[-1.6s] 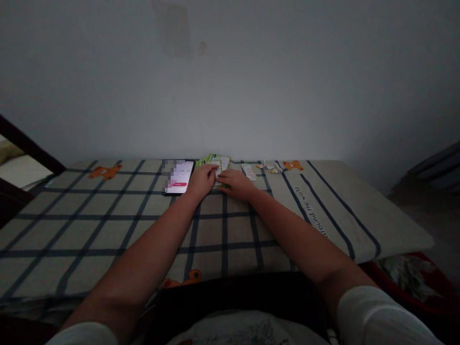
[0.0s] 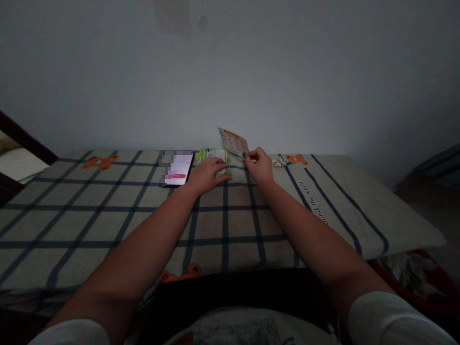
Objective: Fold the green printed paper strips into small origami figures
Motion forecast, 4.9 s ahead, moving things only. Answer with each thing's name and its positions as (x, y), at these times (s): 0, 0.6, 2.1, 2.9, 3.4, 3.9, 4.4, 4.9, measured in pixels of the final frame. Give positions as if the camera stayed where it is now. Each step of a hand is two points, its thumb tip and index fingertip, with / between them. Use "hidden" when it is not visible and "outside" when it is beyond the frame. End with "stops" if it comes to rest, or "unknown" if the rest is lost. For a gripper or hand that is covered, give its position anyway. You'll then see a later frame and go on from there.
green printed paper sheet: (234, 143) (217, 162) (223, 157) (224, 158) (225, 158) (226, 157) stops
left hand: (230, 177)/(230, 167) (217, 158)/(217, 151) (230, 164)/(227, 157) (228, 162)/(225, 158) (225, 158)/(223, 158) (223, 156)/(220, 159) (219, 152)/(220, 156) (225, 156)/(225, 159)
right hand: (246, 156)/(248, 158) (230, 176)/(225, 167) (234, 162)/(234, 161) (235, 161)/(234, 162) (236, 160)/(235, 161) (236, 159)/(236, 160) stops

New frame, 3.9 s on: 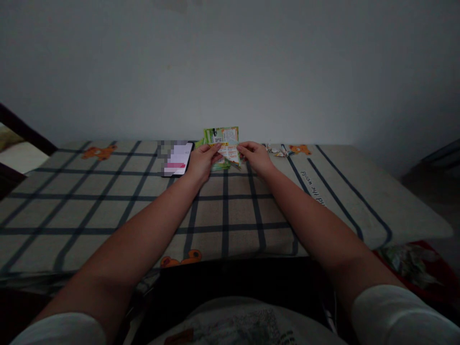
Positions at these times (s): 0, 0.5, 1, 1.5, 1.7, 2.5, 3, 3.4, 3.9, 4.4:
green printed paper sheet: (225, 145) (225, 144) (227, 142) (226, 141) (227, 140) (224, 136) (225, 135) (222, 133) stops
left hand: (221, 143)/(219, 147) (218, 139)/(218, 144) (223, 144)/(224, 147) (227, 147)/(225, 151) (230, 149)/(226, 154) (229, 148)/(227, 152) (230, 151)/(226, 156) (230, 150)/(227, 154) (234, 153)/(228, 159) (236, 154)/(233, 159)

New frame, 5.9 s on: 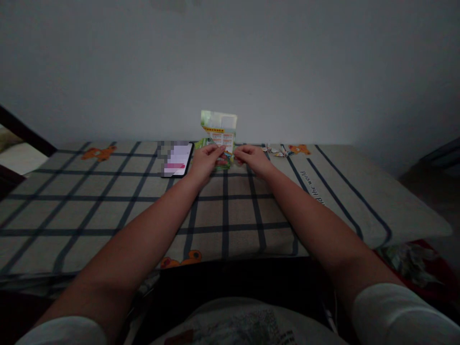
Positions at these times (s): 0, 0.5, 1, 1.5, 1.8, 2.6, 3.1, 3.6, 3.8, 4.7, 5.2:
green printed paper sheet: (221, 132) (229, 137) (227, 141) (227, 144) (228, 144) (228, 145) (226, 145) (226, 145) (228, 144) (235, 137) (232, 141)
left hand: (229, 146)/(226, 153) (232, 152)/(229, 157) (227, 147)/(226, 152) (223, 144)/(222, 147) (220, 143)/(217, 147) (222, 145)/(221, 148) (215, 139)/(215, 143) (209, 134)/(211, 144) (215, 135)/(215, 143) (224, 144)/(221, 146) (231, 155)/(229, 157)
right hand: (232, 152)/(235, 157) (235, 145)/(238, 150) (236, 144)/(236, 148) (236, 145)/(236, 149) (236, 145)/(237, 149) (236, 144)/(237, 148) (235, 145)/(236, 148) (237, 143)/(237, 148) (239, 142)/(239, 147) (240, 140)/(240, 142) (242, 137)/(242, 136)

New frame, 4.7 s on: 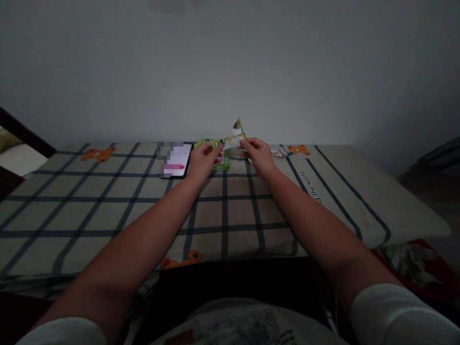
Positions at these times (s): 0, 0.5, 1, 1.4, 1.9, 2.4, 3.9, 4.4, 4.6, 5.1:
green printed paper sheet: (234, 138) (232, 142) (229, 145) (228, 150) (227, 152) (228, 152) (224, 145) (221, 144) (221, 144) (217, 142)
left hand: (223, 145)/(221, 147) (231, 156)/(229, 157) (232, 158)/(227, 153) (232, 159)/(226, 161) (233, 161)/(226, 163) (234, 161)/(227, 163) (229, 154)/(221, 156) (228, 152)/(219, 154) (228, 151)/(219, 154) (225, 148)/(216, 152)
right hand: (240, 141)/(240, 143) (241, 138)/(241, 136) (235, 145)/(238, 147) (237, 145)/(238, 146) (236, 146)/(237, 148) (237, 142)/(238, 147) (231, 151)/(231, 153) (229, 155)/(230, 157) (229, 156)/(230, 157) (227, 157)/(230, 162)

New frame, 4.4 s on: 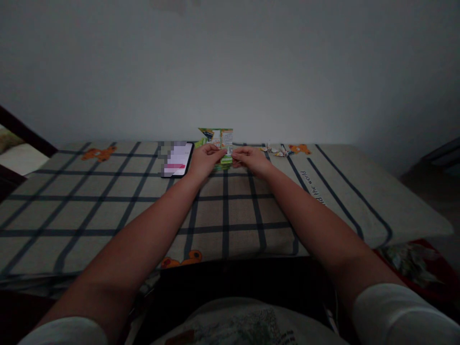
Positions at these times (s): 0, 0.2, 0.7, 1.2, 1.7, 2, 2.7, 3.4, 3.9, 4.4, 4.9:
green printed paper sheet: (221, 143) (222, 143) (218, 141) (226, 146) (229, 149) (229, 149) (231, 151) (230, 155) (228, 155) (237, 154) (233, 155)
left hand: (229, 151)/(220, 153) (229, 150)/(219, 153) (226, 147)/(217, 152) (230, 150)/(223, 156) (229, 150)/(225, 156) (230, 151)/(225, 158) (233, 152)/(227, 158) (226, 145)/(224, 149) (219, 140)/(217, 143) (218, 146)/(215, 138) (228, 155)/(228, 157)
right hand: (230, 155)/(230, 156) (230, 155)/(231, 157) (227, 156)/(231, 162) (230, 153)/(233, 155) (233, 150)/(236, 152) (235, 147)/(237, 148) (238, 142)/(238, 143) (237, 144)/(239, 146) (237, 145)/(239, 146) (239, 143)/(239, 144) (235, 151)/(235, 149)

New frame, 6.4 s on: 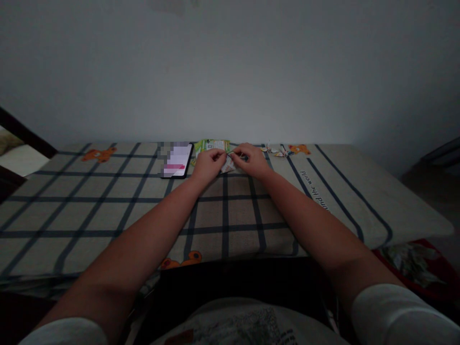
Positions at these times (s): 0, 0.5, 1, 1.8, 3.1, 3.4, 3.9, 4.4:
green printed paper sheet: (228, 163) (231, 161) (235, 160) (232, 163) (224, 165) (222, 166) (224, 158) (231, 150)
right hand: (231, 155)/(231, 159) (235, 150)/(238, 156) (237, 148)/(240, 154) (236, 151)/(237, 156) (226, 161)/(227, 157) (228, 158)/(228, 159) (229, 155)/(230, 161) (236, 146)/(237, 154)

